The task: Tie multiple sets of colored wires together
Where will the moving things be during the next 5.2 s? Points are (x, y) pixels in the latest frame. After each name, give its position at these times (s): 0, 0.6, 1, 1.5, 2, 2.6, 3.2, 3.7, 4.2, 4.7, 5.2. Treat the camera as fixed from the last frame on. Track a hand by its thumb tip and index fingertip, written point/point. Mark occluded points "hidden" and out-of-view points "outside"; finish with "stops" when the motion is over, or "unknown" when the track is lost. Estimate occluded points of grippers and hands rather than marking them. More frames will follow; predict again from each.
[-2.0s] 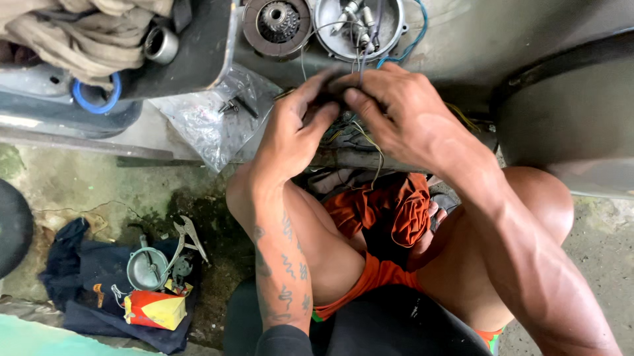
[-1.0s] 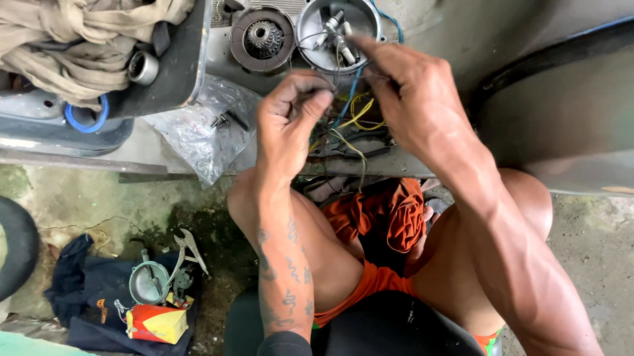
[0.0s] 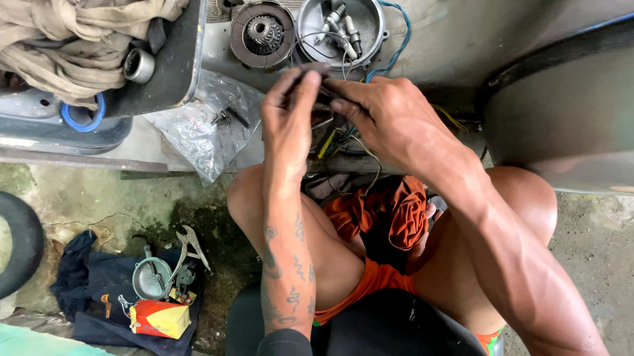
bundle of colored wires: (342, 104) (356, 102) (355, 101) (349, 97) (352, 105) (349, 101) (353, 102) (363, 98) (344, 89) (328, 81) (342, 91)
left hand: (314, 81)/(324, 74) (272, 72)/(288, 61) (329, 88)/(337, 81) (323, 87)/(330, 77) (305, 78)/(286, 38) (328, 100)/(333, 90) (265, 79)/(277, 94) (214, 83)/(248, 73) (250, 93)/(262, 73) (303, 86)/(294, 53) (336, 95)/(341, 89)
right hand: (334, 106)/(326, 80) (397, 59)/(408, 93) (352, 76)/(375, 109) (334, 119)/(354, 134) (359, 72)/(356, 99) (354, 94)/(321, 74) (340, 76)/(346, 92) (381, 49)/(390, 89) (321, 107)/(313, 121) (322, 96)/(335, 114) (336, 68)/(355, 108)

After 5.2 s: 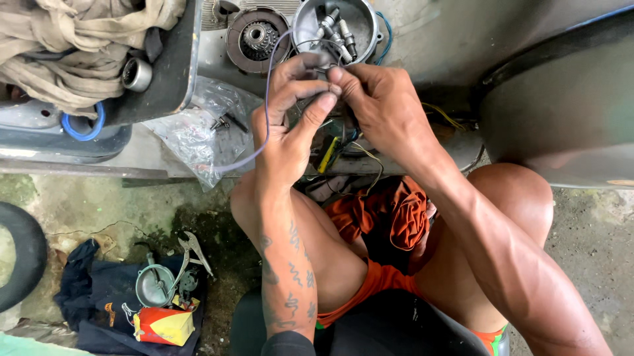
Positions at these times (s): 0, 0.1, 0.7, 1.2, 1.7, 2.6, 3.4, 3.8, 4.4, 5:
left hand: (331, 98)/(335, 92) (331, 98)/(337, 88) (311, 82)/(317, 80) (325, 96)/(332, 103) (350, 103)/(336, 78) (316, 89)/(319, 87) (303, 84)/(300, 76) (299, 91)/(300, 78) (306, 83)/(307, 75) (313, 87)/(314, 79)
right hand: (330, 72)/(350, 110) (331, 76)/(335, 76) (328, 102)/(336, 112) (346, 67)/(344, 53) (339, 75)/(327, 69) (332, 103)/(321, 70) (366, 56)/(391, 54) (411, 64)/(386, 46) (358, 96)/(352, 68) (393, 64)/(372, 75)

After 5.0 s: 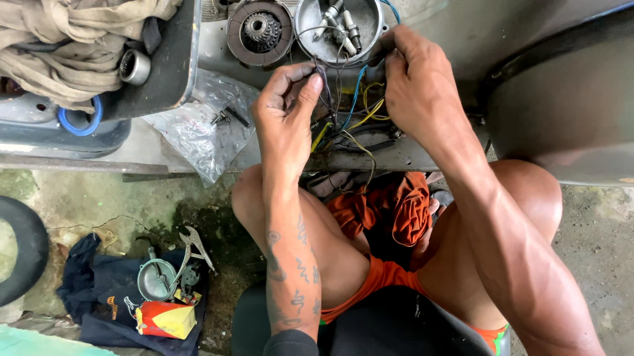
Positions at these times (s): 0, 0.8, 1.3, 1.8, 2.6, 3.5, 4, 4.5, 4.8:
bundle of colored wires: (343, 97) (353, 99) (357, 101) (351, 103) (333, 89) (341, 93) (334, 109) (342, 111) (343, 108)
left hand: (316, 80)/(316, 72) (338, 92)/(338, 83) (340, 93)/(347, 87) (341, 99)/(347, 94) (315, 81)/(314, 76) (322, 85)/(319, 67) (289, 74)/(290, 64) (294, 68)/(297, 62) (294, 69)/(296, 64)
right hand: (399, 56)/(376, 68) (393, 76)/(366, 78) (401, 70)/(380, 78) (360, 76)/(338, 51) (321, 105)/(344, 132) (329, 125)/(346, 142) (337, 174)/(344, 176) (349, 190)/(351, 195) (327, 177)/(345, 174)

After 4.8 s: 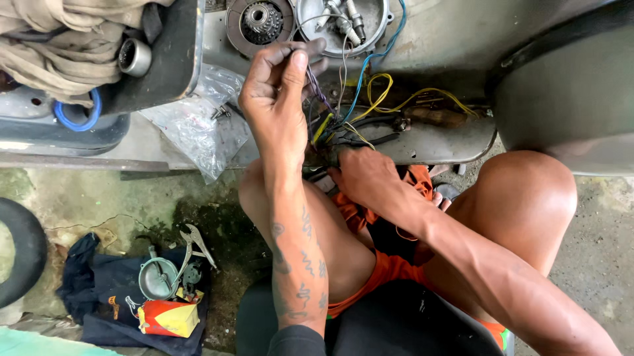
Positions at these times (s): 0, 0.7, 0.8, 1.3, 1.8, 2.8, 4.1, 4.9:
bundle of colored wires: (349, 99) (338, 98) (338, 94) (346, 90) (351, 89) (355, 91) (349, 83) (357, 89)
left hand: (300, 57)/(303, 52) (280, 60)/(280, 57) (287, 64)/(288, 57) (319, 66)/(320, 57) (319, 63)/(320, 54) (326, 64)/(331, 60) (326, 62)/(334, 63) (336, 71)/(348, 75)
right hand: (331, 171)/(349, 167) (361, 139)/(372, 155) (384, 100)/(370, 83) (393, 68)/(409, 33) (381, 75)/(358, 60) (398, 65)/(375, 55) (349, 100)/(364, 72) (401, 53)/(398, 45)

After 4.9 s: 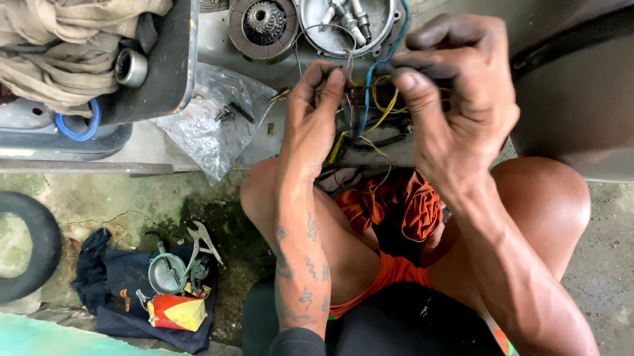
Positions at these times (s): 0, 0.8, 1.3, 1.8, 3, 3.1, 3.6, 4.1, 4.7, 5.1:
bundle of colored wires: (361, 99) (382, 90) (360, 82) (356, 74) (339, 102) (332, 104) (390, 72) (377, 58) (377, 77) (367, 79)
left hand: (340, 78)/(352, 82) (358, 88)/(385, 92) (332, 66)/(374, 79) (346, 73)/(361, 66) (313, 88)/(307, 75) (301, 88)/(308, 97) (317, 64)/(287, 26) (355, 63)/(372, 18) (372, 73)/(369, 39) (354, 72)/(345, 17)
right hand: (405, 67)/(403, 57) outside/(537, 25) unknown

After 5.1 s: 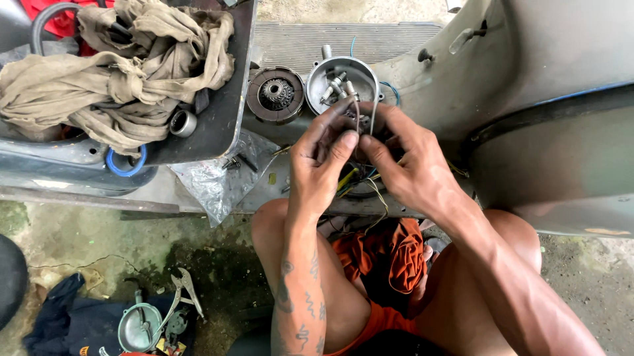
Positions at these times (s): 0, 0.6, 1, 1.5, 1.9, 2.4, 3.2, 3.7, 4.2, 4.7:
bundle of colored wires: (363, 143) (362, 138) (362, 147) (374, 143) (376, 150) (376, 147) (372, 149) (388, 153) (379, 148) (373, 146)
left hand: (354, 138)/(349, 102) (350, 137)/(357, 130) (366, 146)/(372, 139) (358, 147)/(357, 123) (363, 148)/(377, 147) (370, 149)/(372, 140) (343, 139)/(351, 145) (394, 171)/(395, 164) (365, 151)/(372, 134) (350, 140)/(338, 120)
right hand: (363, 139)/(356, 108) (364, 136)/(362, 110) (361, 157)/(362, 153) (378, 124)/(376, 125) (378, 125)/(376, 118) (384, 118)/(396, 112) (435, 87)/(447, 89) (391, 107)/(395, 108) (421, 92)/(420, 102) (407, 102)/(422, 69)

